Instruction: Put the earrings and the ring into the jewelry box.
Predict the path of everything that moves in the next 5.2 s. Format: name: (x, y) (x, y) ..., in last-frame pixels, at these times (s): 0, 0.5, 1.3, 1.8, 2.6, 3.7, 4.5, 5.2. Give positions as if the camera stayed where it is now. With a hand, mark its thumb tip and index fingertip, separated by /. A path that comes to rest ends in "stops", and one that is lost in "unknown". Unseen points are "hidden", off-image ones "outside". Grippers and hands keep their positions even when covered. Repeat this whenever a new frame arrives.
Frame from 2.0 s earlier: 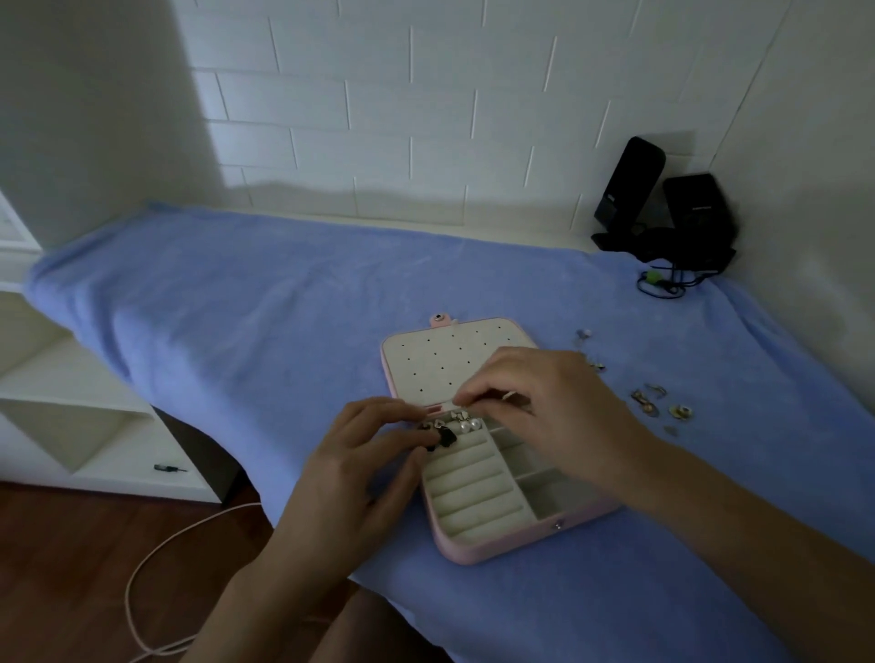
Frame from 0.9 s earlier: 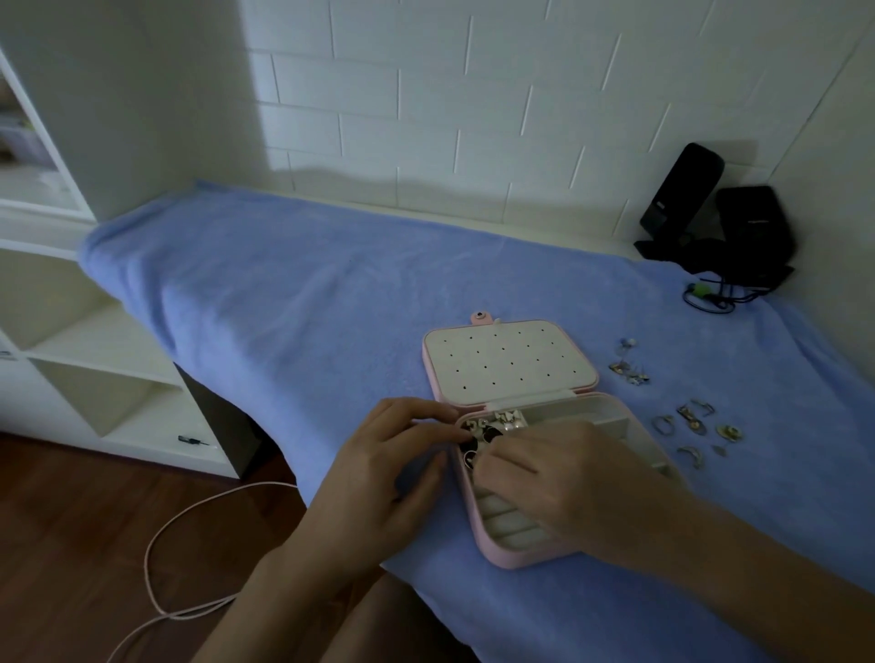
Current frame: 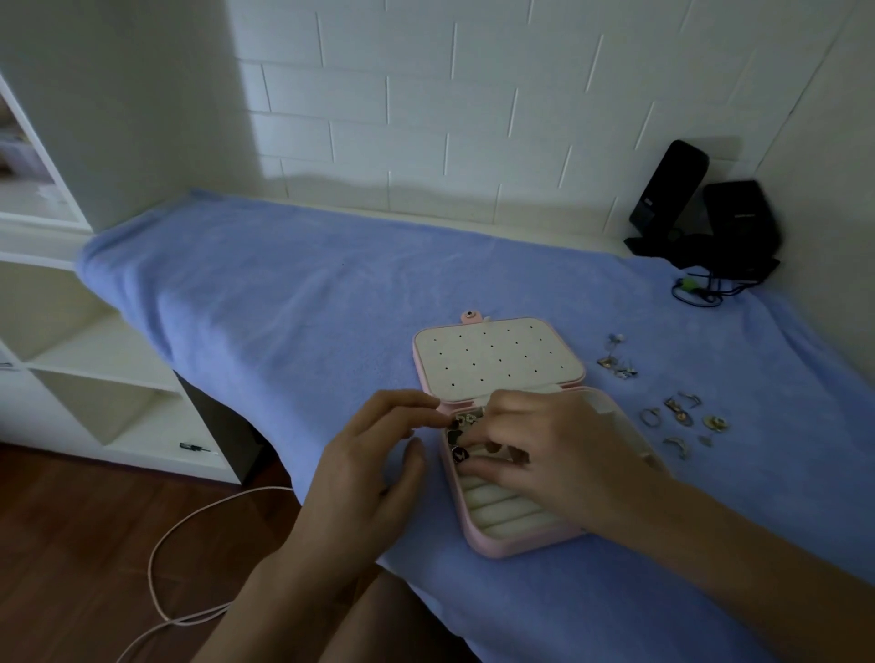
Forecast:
round black earring: (716, 422) (716, 422) hidden hidden (507, 456) (478, 450) stops
left hand: (415, 435)/(450, 421) (432, 452)/(464, 441) (442, 472)/(470, 456) (436, 476)/(471, 457) (423, 482)/(464, 454) (428, 488)/(467, 460) (427, 468)/(464, 440) (443, 457)/(476, 425)
right hand: (460, 467)/(461, 453) (483, 472)/(467, 470) (701, 426)/(705, 421) (707, 404)/(709, 412) (502, 444)/(490, 443) (484, 424)/(492, 421) (484, 425)/(475, 414) (542, 391)/(538, 390)

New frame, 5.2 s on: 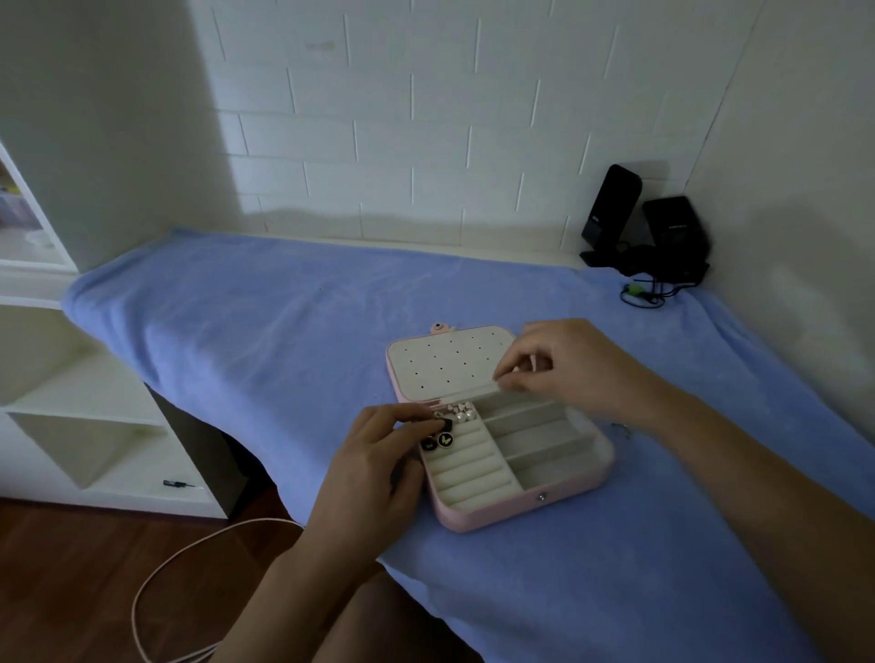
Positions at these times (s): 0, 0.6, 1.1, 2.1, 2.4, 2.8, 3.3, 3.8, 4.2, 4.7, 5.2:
heart-shaped earring: (629, 403) (629, 403) (626, 399) (595, 371) (585, 368) (601, 334) (591, 326) (521, 353) (474, 399) (458, 435) (463, 435)
left hand: (411, 448)/(442, 419) (410, 448)/(441, 422) (412, 445)/(439, 422) (415, 423)/(445, 411) (522, 363)/(555, 363) (588, 356)/(592, 352) (577, 337)/(587, 339) (532, 369)/(526, 369) (470, 400)/(477, 383) (435, 414)/(452, 404) (457, 410)/(468, 409)
right hand: (496, 384)/(492, 383) (623, 376)/(614, 378) (626, 411)/(617, 399) (600, 382)/(599, 373) (587, 375)/(594, 368) (608, 333)/(599, 324) (597, 325)/(597, 320) (534, 349)/(523, 331) (483, 387)/(486, 390) (458, 423)/(474, 436) (502, 376)/(497, 383)

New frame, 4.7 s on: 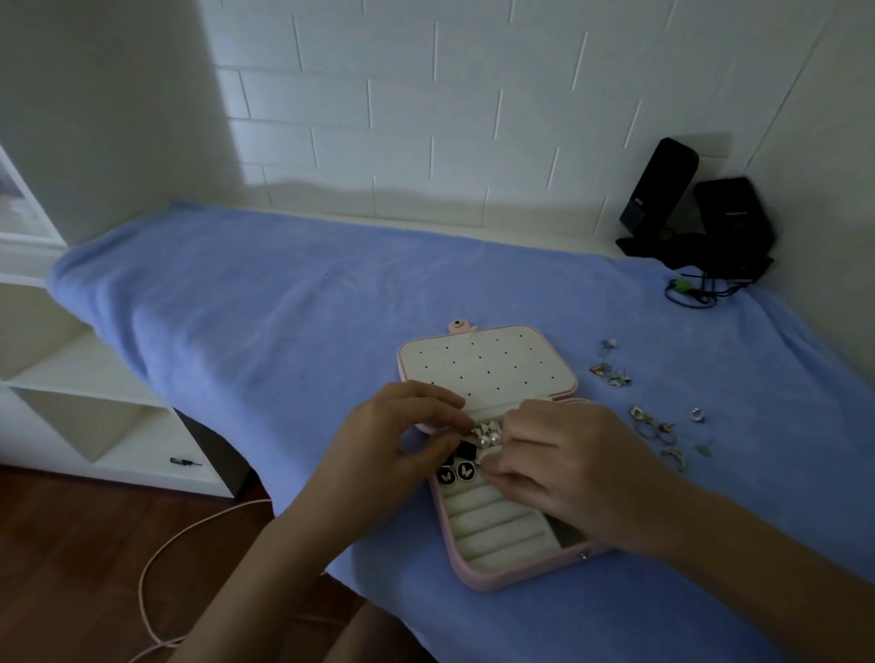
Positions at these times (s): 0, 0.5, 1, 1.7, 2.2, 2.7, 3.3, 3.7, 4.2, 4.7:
square gold earring: (637, 413) (637, 413) (637, 413) (637, 413) (637, 413) (637, 413) (636, 416) (643, 396) (643, 366) (546, 385)
left hand: (454, 435)/(475, 426) (482, 441)/(494, 435) (516, 464)/(510, 455) (506, 398)/(519, 403) (505, 399)/(519, 406) (503, 402)/(517, 409) (503, 401)/(517, 409) (504, 403)/(517, 409) (515, 399)/(536, 403) (561, 400)/(558, 391)
right hand: (482, 452)/(500, 466) (541, 402)/(532, 406) (677, 363)/(664, 354) (653, 383)/(614, 349) (599, 366)/(586, 355) (625, 385)/(629, 387) (640, 414)/(635, 405) (648, 402)/(647, 393) (629, 376)/(639, 354) (558, 389)/(549, 374)

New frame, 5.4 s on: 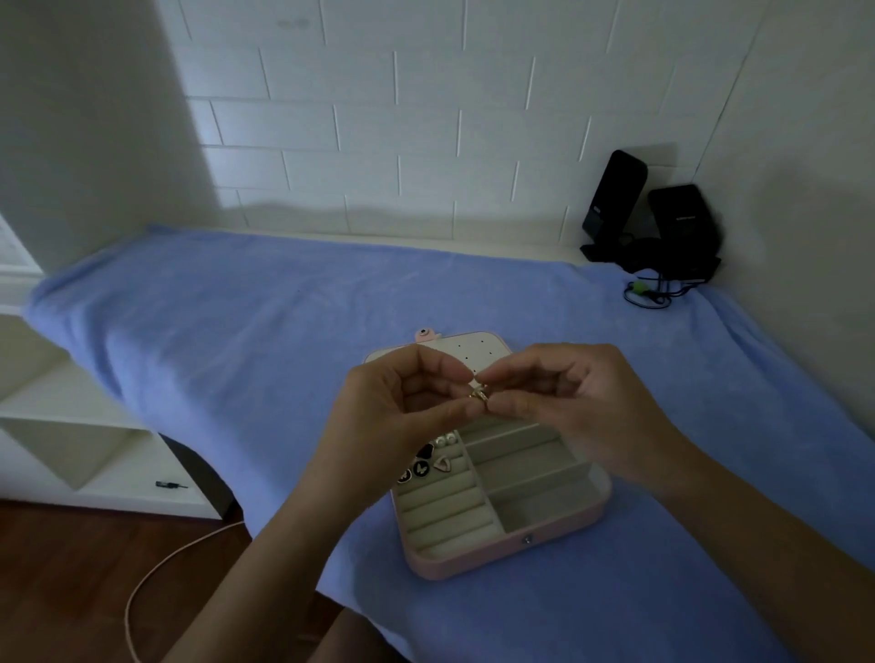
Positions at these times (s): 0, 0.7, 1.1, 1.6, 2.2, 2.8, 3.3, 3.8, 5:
square gold earring: (477, 390) (435, 435) (419, 451) (415, 496) (419, 507) (404, 501) stops
dark red earring: hidden hidden hidden hidden hidden hidden hidden (589, 391) (589, 362)
left hand: (483, 413)/(470, 387) (435, 450)/(370, 450) (422, 467)/(381, 506) (381, 476)/(367, 478) (368, 497)/(381, 468) (370, 492)/(389, 468) (377, 476)/(394, 474) (410, 401)/(424, 402) (440, 404)/(459, 414)
right hand: (493, 406)/(479, 378) (439, 433)/(441, 431) (420, 466)/(414, 445) (417, 485)/(410, 502) (411, 483)/(417, 501) (403, 484)/(407, 490) (441, 450)/(438, 474) (596, 376)/(585, 385) (597, 368)/(587, 366)

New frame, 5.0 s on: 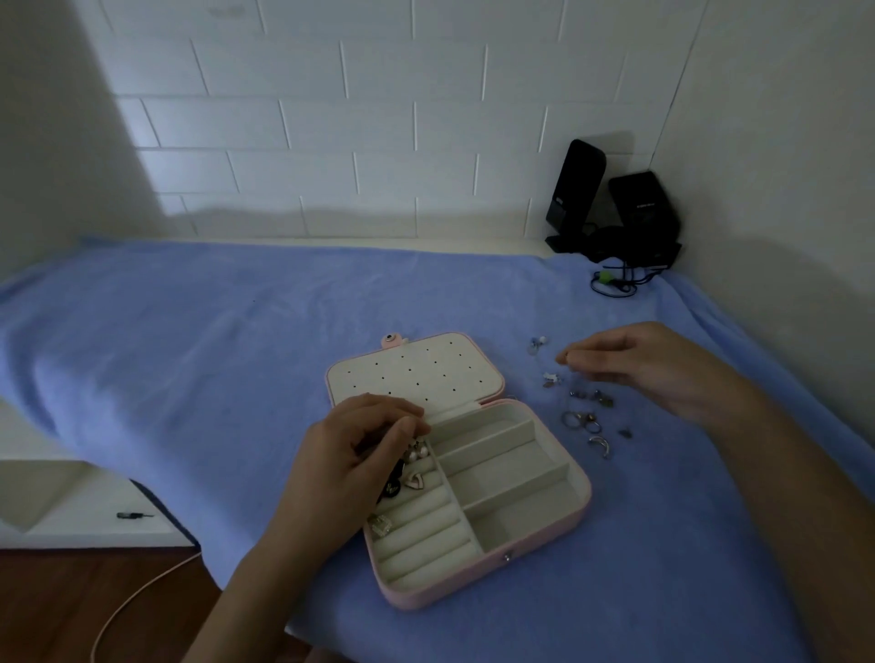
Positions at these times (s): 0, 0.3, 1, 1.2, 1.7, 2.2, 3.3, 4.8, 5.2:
dark red earring: (562, 360) (571, 347) (466, 446) (431, 478) (405, 408) (428, 458) hidden (445, 481) (442, 483)
left hand: (409, 418)/(430, 426) (406, 418)/(430, 427) (395, 457)/(416, 455) (424, 483)/(431, 469) (398, 426)/(409, 418) (399, 464)/(423, 460) (395, 471)/(413, 460) (388, 468)/(408, 459) (387, 471)/(409, 460)
right hand: (570, 365)/(559, 364) (580, 344)/(570, 358) (458, 450)/(471, 453) (425, 490)/(436, 489) (406, 425)/(406, 410) (435, 471)/(420, 461) (457, 446)/(440, 476) (430, 501)/(423, 489) (426, 502)/(416, 482)

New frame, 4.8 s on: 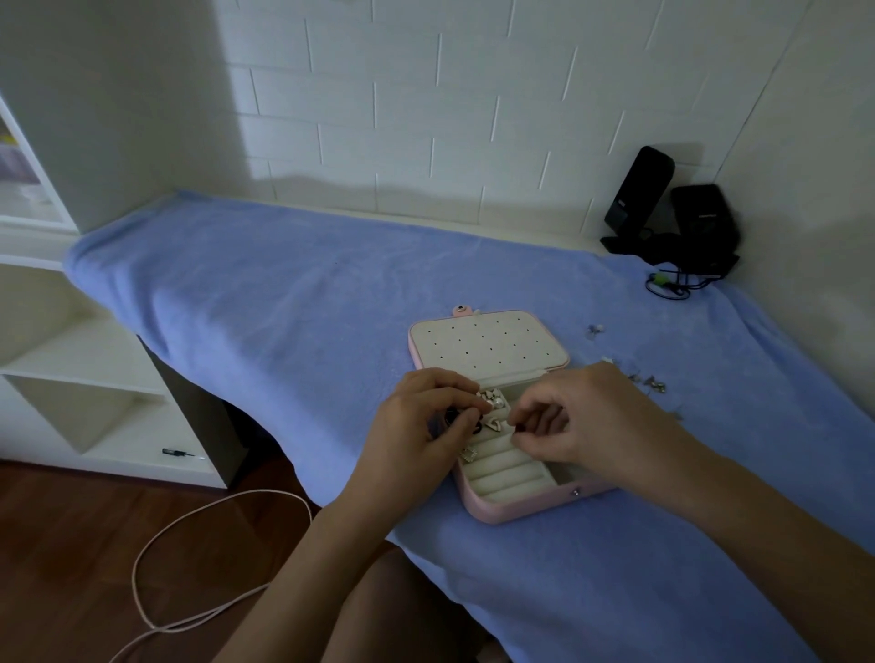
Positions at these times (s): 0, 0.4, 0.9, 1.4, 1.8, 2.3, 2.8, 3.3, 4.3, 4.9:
pink jewelry box: (518, 410) (518, 410) (518, 410) (518, 410) (518, 410) (518, 410) (518, 410) (518, 410) (520, 416) (489, 399)
dark red earring: (518, 428) (515, 427) (521, 426) (527, 432) (559, 435) hidden hidden hidden (601, 440) (601, 440)
white and gold earring: (607, 361) (607, 361) (607, 361) (607, 361) (607, 361) (607, 361) (607, 361) (607, 361) (583, 368) (615, 356)
left hand: (476, 407)/(491, 403) (475, 409)/(491, 405) (481, 413)/(497, 408) (502, 421)/(514, 416) (523, 432)/(525, 424) (538, 437)/(522, 435) (543, 446)/(519, 447) (530, 430)/(527, 423) (442, 361)/(436, 378) (408, 350)/(424, 365)
right hand: (509, 439)/(504, 428) (505, 440)/(497, 423) (506, 441)/(508, 429) (519, 440)/(507, 439) (543, 454)/(516, 446) (650, 342)/(640, 346) (643, 342)/(636, 348) (634, 352)/(629, 353) (584, 374)/(581, 370) (623, 357)/(614, 350)

